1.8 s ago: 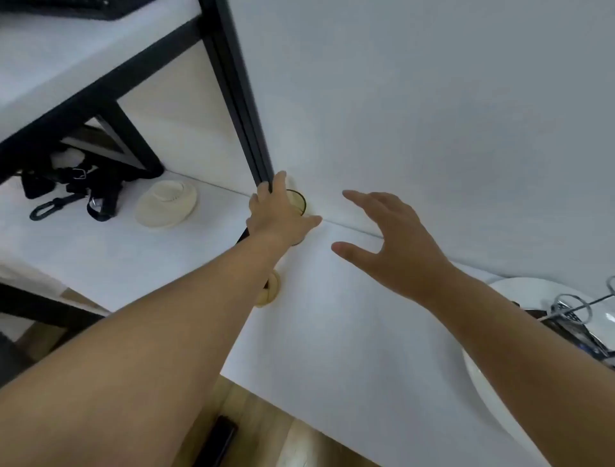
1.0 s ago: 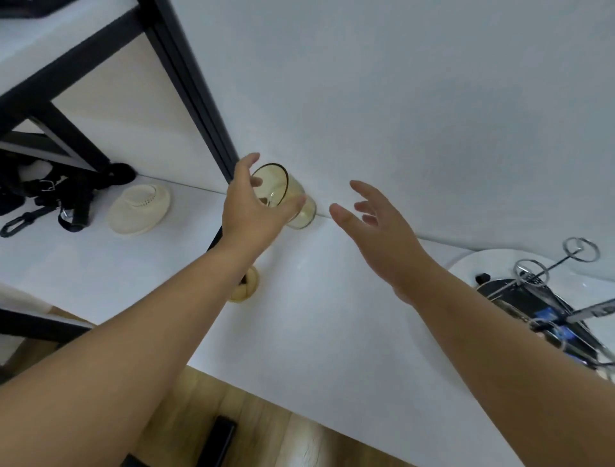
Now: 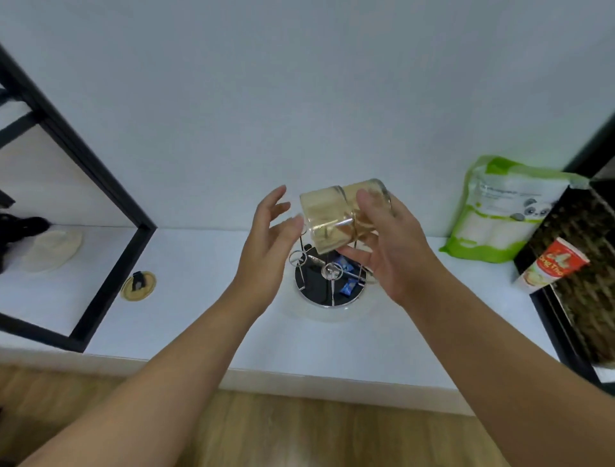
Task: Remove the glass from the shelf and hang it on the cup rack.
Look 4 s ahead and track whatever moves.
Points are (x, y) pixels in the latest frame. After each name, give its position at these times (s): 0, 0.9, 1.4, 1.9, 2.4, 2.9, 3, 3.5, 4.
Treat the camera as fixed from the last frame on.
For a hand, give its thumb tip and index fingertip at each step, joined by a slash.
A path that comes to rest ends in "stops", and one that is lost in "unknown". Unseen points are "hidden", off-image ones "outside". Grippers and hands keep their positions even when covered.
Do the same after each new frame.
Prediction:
pale yellow glass: (344, 213) (324, 269) (328, 278) (345, 279) (355, 274) (359, 265) (360, 263) (375, 271) (375, 271)
left hand: (299, 217)/(287, 187) (289, 283)/(294, 247) (293, 280)/(295, 249) (303, 282)/(305, 262) (316, 290)/(295, 242) (308, 278)/(294, 245) (307, 269)/(294, 239) (318, 130)/(310, 99) unknown
right hand: (357, 194)/(355, 189) (314, 284)/(320, 244) (323, 286)/(326, 252) (341, 287)/(343, 250) (354, 279)/(358, 243) (356, 274)/(360, 233) (355, 272)/(360, 231) (371, 192)/(377, 117) unknown

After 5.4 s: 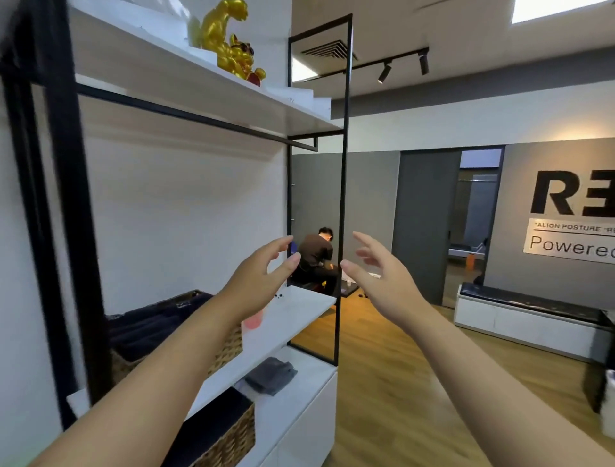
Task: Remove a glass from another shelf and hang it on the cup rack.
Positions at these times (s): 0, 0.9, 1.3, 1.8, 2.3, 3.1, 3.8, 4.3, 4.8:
clear glass with black dots: (280, 292) (280, 292) (280, 292) (280, 292) (280, 292) (306, 252) (296, 260) (213, 311) outside
left hand: (297, 252)/(294, 233) (323, 246)/(317, 233) (314, 270)/(301, 254) (298, 280)/(278, 270) (291, 284)/(275, 278) (327, 239)/(308, 228) (341, 235)/(311, 221) (289, 287)/(235, 296) (32, 399)/outside
right hand: (346, 259)/(355, 230) (340, 241)/(342, 231) (332, 257)/(331, 249) (310, 272)/(310, 264) (302, 271)/(301, 266) (319, 251)/(315, 237) (330, 257)/(310, 241) (301, 304)/(239, 275) (108, 366)/(29, 331)

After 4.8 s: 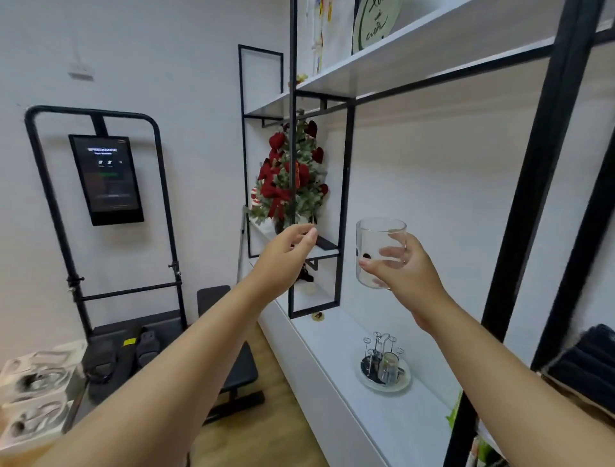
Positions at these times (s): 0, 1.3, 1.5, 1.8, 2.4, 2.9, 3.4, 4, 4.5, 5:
clear glass with black dots: (381, 252) (366, 230) (372, 225) (389, 228) (384, 284) (379, 337) (375, 351) (370, 355) stops
left hand: (314, 230)/(317, 225) (368, 223)/(364, 196) (373, 216)/(369, 195) (381, 216)/(379, 204) (368, 263)/(376, 258) (361, 330)/(368, 320) (363, 352)/(369, 337) (367, 359)/(370, 346) (367, 363)/(370, 349) (360, 360)/(366, 348)
right hand: (362, 259)/(387, 232) (349, 227)/(374, 218) (358, 223)/(384, 214) (390, 226)/(390, 230) (377, 274)/(396, 273) (371, 329)/(389, 323) (369, 345)/(385, 336) (363, 355)/(382, 334) (362, 356)/(379, 333) (363, 357)/(375, 344)

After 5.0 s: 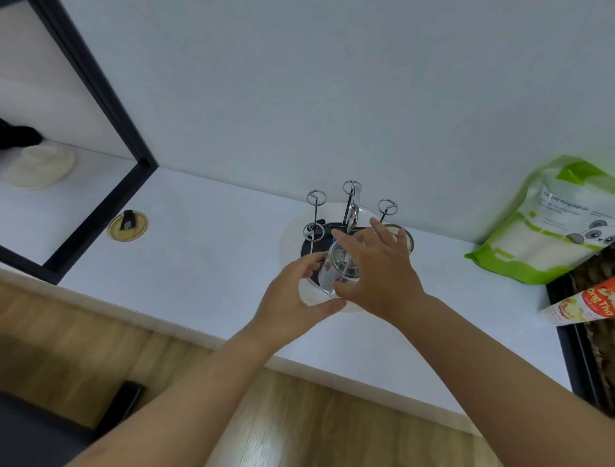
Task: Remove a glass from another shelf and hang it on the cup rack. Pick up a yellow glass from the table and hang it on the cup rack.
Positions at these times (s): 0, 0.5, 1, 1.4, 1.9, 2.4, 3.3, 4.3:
clear glass with black dots: (340, 268) (347, 269) (360, 271) (367, 264) (370, 261) stops
left hand: (345, 301)/(325, 254) (319, 228)/(324, 207) (324, 246)/(327, 228) (337, 256)/(336, 235) (337, 258)/(338, 236) (315, 244)/(306, 214) (313, 250)/(304, 213) unknown
right hand: (334, 279)/(336, 226) (343, 259)/(363, 228) (359, 266)/(372, 231) (360, 263)/(376, 230) (362, 262)/(376, 220) (361, 260)/(377, 215) (363, 270)/(385, 217) unknown

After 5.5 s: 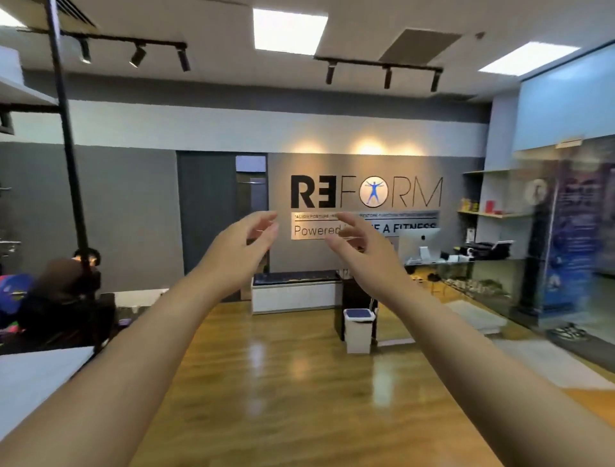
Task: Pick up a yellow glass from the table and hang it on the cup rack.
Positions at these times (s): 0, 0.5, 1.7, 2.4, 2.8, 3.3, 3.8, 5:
left hand: (275, 224)/(278, 208) (405, 226)/(414, 220) outside outside outside outside outside outside
right hand: (328, 232)/(335, 211) (445, 231)/(457, 219) outside outside unknown

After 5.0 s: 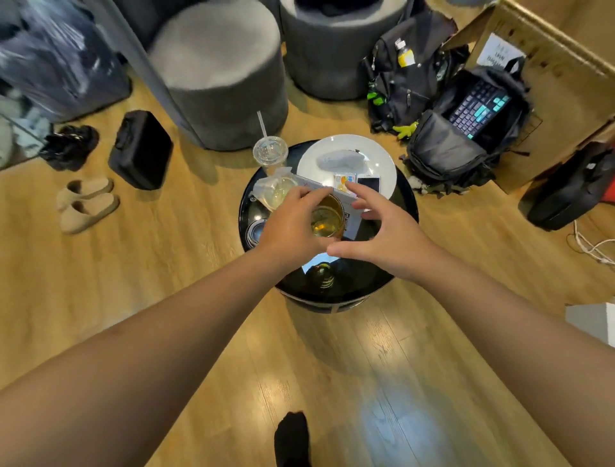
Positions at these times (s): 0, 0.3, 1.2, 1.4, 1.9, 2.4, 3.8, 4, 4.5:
amber yellow glass: (325, 221) (294, 138) hidden hidden hidden hidden hidden hidden hidden
left hand: (339, 240)/(328, 185) (332, 166)/(301, 49) unknown
right hand: (327, 246)/(345, 181) (282, 214)/(311, 56) unknown

